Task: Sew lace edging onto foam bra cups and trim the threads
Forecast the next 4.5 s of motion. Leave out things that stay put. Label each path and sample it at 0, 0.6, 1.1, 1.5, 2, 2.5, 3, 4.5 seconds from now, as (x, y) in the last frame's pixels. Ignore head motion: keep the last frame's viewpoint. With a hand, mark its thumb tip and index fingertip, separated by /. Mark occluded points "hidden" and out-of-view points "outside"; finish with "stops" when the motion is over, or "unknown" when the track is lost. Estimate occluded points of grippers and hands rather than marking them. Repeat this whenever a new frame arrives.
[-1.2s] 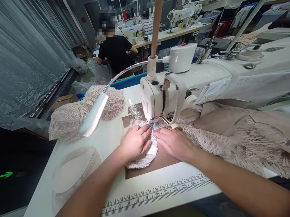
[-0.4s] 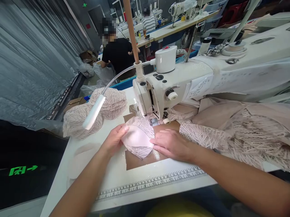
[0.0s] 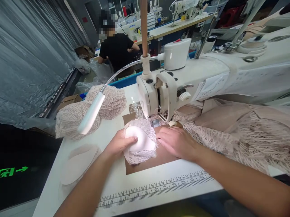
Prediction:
lace-covered foam bra cup: (140, 141) (140, 141) (141, 139) (140, 136) (139, 133) (138, 130) stops
left hand: (139, 137)/(139, 131) (140, 137)/(142, 132) (140, 135)/(141, 129) (138, 131)/(137, 124) (134, 127)/(132, 120) (133, 128)/(132, 120) (134, 133)/(133, 125) (146, 151)/(151, 148)
right hand: (161, 139)/(160, 142) (162, 137)/(159, 139) (163, 135)/(158, 135) (162, 132)/(156, 130) (162, 133)/(154, 129) (163, 137)/(152, 134) (164, 133)/(155, 130) (160, 137)/(152, 136)

